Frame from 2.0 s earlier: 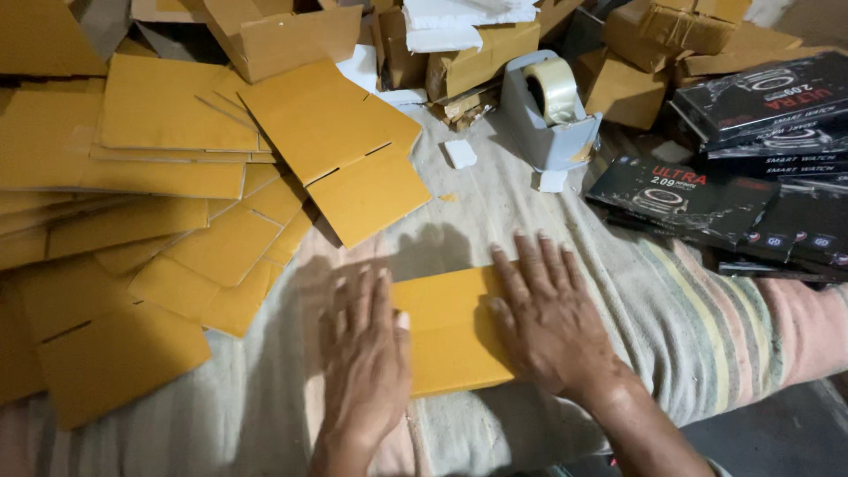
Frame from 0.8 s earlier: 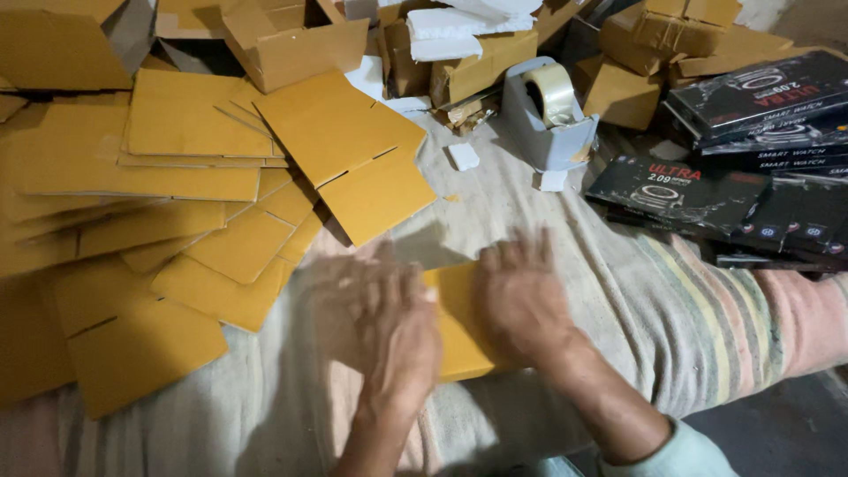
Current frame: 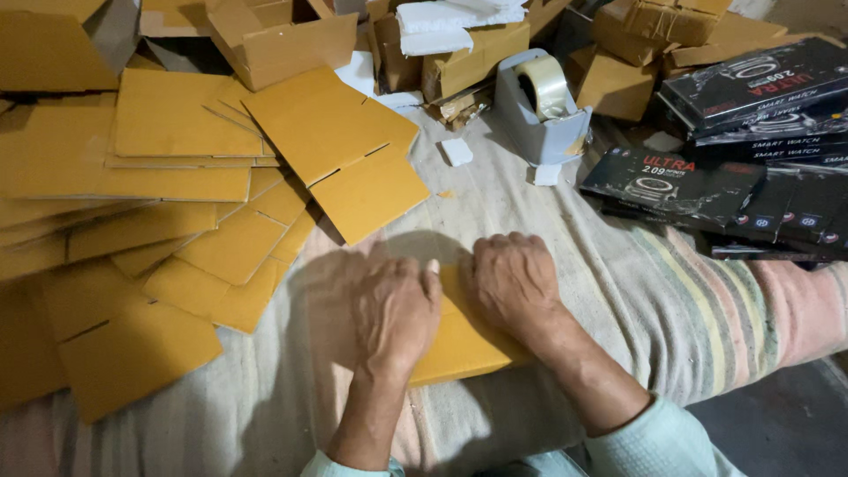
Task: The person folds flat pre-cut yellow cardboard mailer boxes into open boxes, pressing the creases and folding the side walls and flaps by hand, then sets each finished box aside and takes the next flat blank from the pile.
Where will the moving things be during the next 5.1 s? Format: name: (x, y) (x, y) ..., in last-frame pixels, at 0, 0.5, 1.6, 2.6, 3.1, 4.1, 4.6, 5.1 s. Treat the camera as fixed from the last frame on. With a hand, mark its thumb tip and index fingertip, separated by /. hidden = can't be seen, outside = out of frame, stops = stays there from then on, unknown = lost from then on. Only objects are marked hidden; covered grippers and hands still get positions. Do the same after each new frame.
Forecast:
left hand: (427, 275)/(414, 293) (409, 260)/(396, 275) (474, 391)/(443, 283) (433, 386)/(390, 319) (440, 377)/(393, 308) (437, 296)/(424, 256) (433, 284)/(425, 280) (424, 263)/(406, 279)
right hand: (459, 265)/(482, 269) (465, 259)/(484, 266) (466, 385)/(464, 263) (518, 361)/(504, 291) (500, 361)/(507, 289) (444, 302)/(442, 258) (441, 292)/(456, 274) (461, 264)/(478, 264)

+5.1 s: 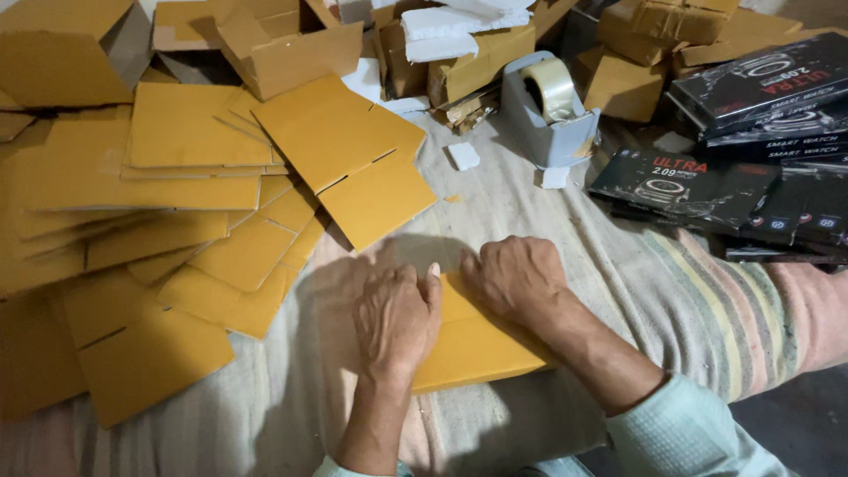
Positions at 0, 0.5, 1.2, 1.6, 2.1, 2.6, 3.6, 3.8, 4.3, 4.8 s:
yellow cardboard mailer box: (466, 330) (468, 330) (462, 333) (460, 331) (466, 333) (464, 329) (464, 321) (463, 323) (451, 247) (446, 283)
left hand: (432, 268)/(414, 284) (436, 277)/(417, 289) (435, 283)/(426, 289) (431, 281)/(411, 294) (454, 305)/(436, 257) (452, 400)/(431, 324) (400, 340)/(403, 319) (392, 363)/(360, 279) (357, 307)/(354, 279) (324, 305)/(342, 261)
right hand: (469, 268)/(486, 269) (459, 264)/(492, 275) (464, 295)/(476, 272) (464, 284)/(496, 271) (462, 402)/(460, 272) (503, 373)/(475, 286) (523, 309)/(523, 262) (518, 348)/(532, 227) (541, 271)/(532, 230) (541, 374)/(548, 288)

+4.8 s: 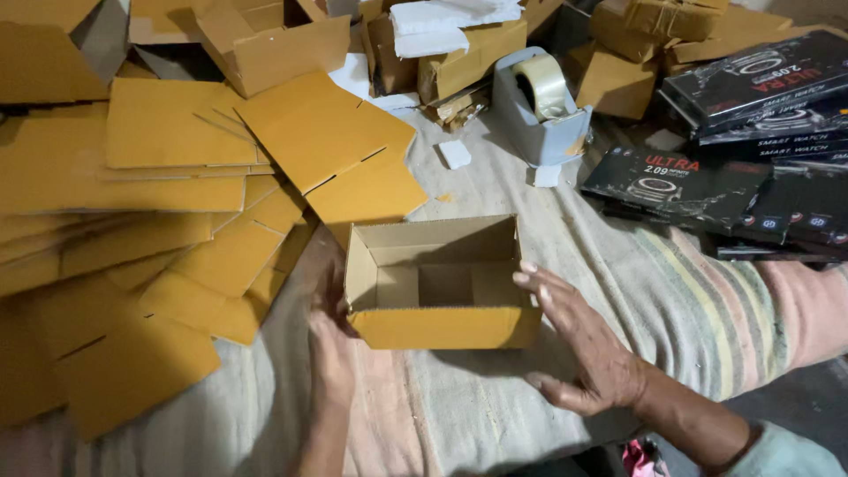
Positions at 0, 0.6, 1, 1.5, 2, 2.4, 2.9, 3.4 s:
yellow cardboard mailer box: (439, 285) (451, 324) (476, 343) (464, 321) (465, 323) (466, 324) (464, 322) (471, 326)
left hand: (313, 309)/(332, 263) (367, 353)/(367, 308) (394, 375)/(380, 308) (379, 314)/(378, 287) (374, 327)/(363, 306) (378, 325)/(365, 305) (402, 345)/(410, 319) (429, 366)/(404, 300)
right hand: (535, 375)/(542, 291) (574, 390)/(569, 291) (560, 309)/(534, 265) (536, 280)/(523, 256) (527, 268)/(526, 259) (525, 292)/(492, 269) (489, 315)/(490, 259) (506, 302)/(509, 250)

